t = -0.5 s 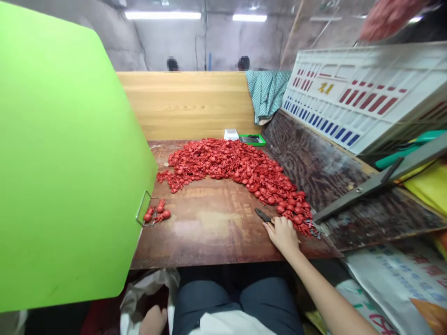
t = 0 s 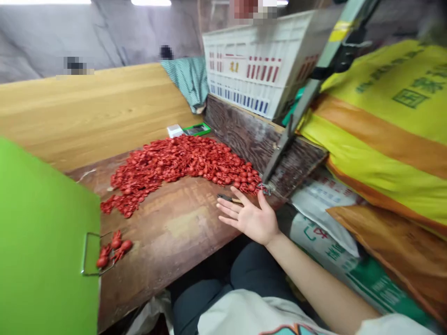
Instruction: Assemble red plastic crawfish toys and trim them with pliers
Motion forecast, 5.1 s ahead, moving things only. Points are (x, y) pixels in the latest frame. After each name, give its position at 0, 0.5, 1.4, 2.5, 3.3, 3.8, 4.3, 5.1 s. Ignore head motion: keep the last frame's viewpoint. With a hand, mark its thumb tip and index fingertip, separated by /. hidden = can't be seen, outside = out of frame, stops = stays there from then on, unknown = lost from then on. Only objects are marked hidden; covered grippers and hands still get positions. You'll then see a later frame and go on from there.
right hand: (259, 193)/(229, 190) (249, 212)/(220, 212) (256, 229)/(228, 225) unknown

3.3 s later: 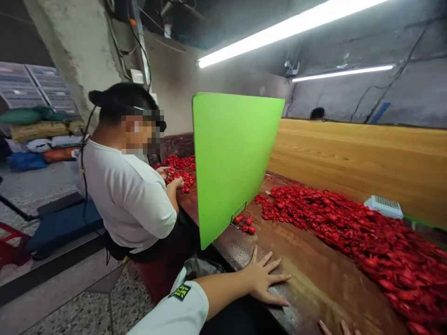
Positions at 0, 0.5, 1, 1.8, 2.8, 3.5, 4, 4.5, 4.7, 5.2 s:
red plastic toy half: hidden hidden hidden hidden (274, 255) (263, 240) (283, 264) (301, 283) (300, 285) (317, 300)
red plastic toy half: hidden hidden hidden hidden (306, 213) (289, 204) (329, 274) (333, 280) (332, 283) (348, 298)
left hand: (290, 309)/(293, 277) (292, 307)/(294, 275) (295, 299)/(298, 272) (290, 297)/(292, 269) (273, 258)/(278, 252) (268, 239)/(265, 240) (284, 257)/(282, 252) (309, 291)/(297, 270) (308, 293)/(297, 272) (319, 301)/(311, 286)

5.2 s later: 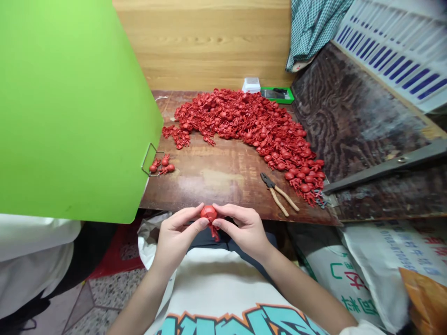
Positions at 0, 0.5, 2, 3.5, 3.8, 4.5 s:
red plastic toy half: (207, 217) (207, 215) (219, 278) (213, 232) (205, 250) (213, 251)
red plastic toy half: (212, 216) (210, 212) hidden (244, 222) (233, 251) (226, 264)
left hand: (207, 218)/(205, 206) (211, 216)/(207, 205) (201, 283)/(220, 230) (203, 242)/(208, 227) unknown
right hand: (212, 222)/(210, 209) (207, 228)/(209, 210) (205, 316)/(185, 250) (215, 255)/(225, 245) (203, 279)/(220, 262) (206, 275)/(228, 263)

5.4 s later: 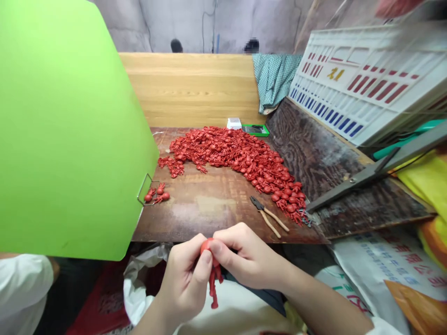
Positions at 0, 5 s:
red plastic toy half: (208, 256) (227, 156)
red plastic toy half: (215, 255) (233, 154)
left hand: (212, 248)/(208, 275) (225, 155)/(225, 153)
right hand: (208, 254)/(221, 275) (230, 148)/(236, 159)

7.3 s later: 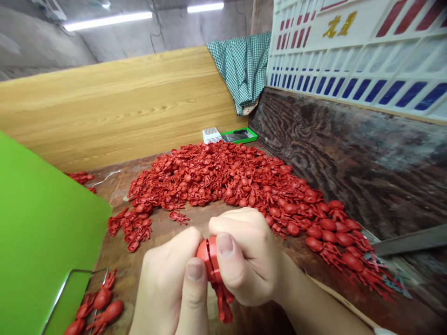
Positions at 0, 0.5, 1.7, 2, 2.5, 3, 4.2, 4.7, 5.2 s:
red plastic toy half: (205, 260) (198, 240) (190, 238) (192, 235) (189, 228) (189, 227) (184, 221) (182, 233) (187, 227)
red plastic toy half: (217, 258) (214, 236) (206, 238) (208, 231) (202, 223) (201, 222) (196, 217) (190, 225) (195, 219)
left hand: (205, 256)/(201, 295) (200, 235)/(205, 246) (192, 244)/(193, 223) (195, 232)/(198, 225) (192, 229)/(189, 211) (196, 233)/(191, 212) (191, 226)/(181, 209) (186, 240)/(176, 223) (189, 229)/(180, 212)
right hand: (205, 246)/(240, 263) (209, 258)/(205, 235) (202, 264)/(184, 222) (195, 276)/(199, 210) (196, 234)/(199, 205) (196, 234)/(197, 204) (195, 227)/(197, 211) (189, 253)/(183, 215) (194, 245)/(182, 211)

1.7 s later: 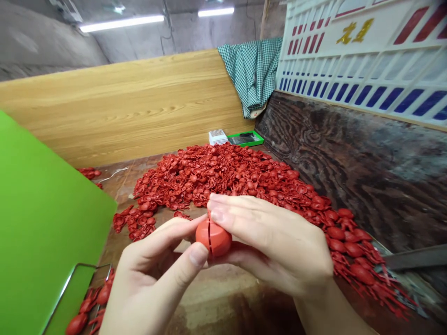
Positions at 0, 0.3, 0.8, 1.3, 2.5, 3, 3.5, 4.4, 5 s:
red plastic toy half: (203, 237) (205, 235) (202, 227) (201, 226) (196, 220) (194, 232) (200, 227) (194, 228) (192, 235)
red plastic toy half: (220, 238) (221, 231) (215, 223) (214, 222) (208, 217) (202, 224) (208, 218) (207, 225) (206, 230)
left hand: (205, 244)/(205, 222) (209, 232)/(209, 225) (205, 229)/(200, 210) (208, 232)/(202, 211) (202, 225)/(194, 208) (199, 240)/(189, 221) (201, 229)/(192, 211) (199, 232)/(200, 203) (198, 243)/(195, 214)
right hand: (216, 264)/(203, 221) (208, 276)/(215, 210) (212, 233)/(214, 205) (210, 234)/(211, 203) (207, 227)/(211, 210) (199, 253)/(196, 214) (205, 245)/(196, 210) (214, 236)/(202, 218) (213, 242)/(202, 219)

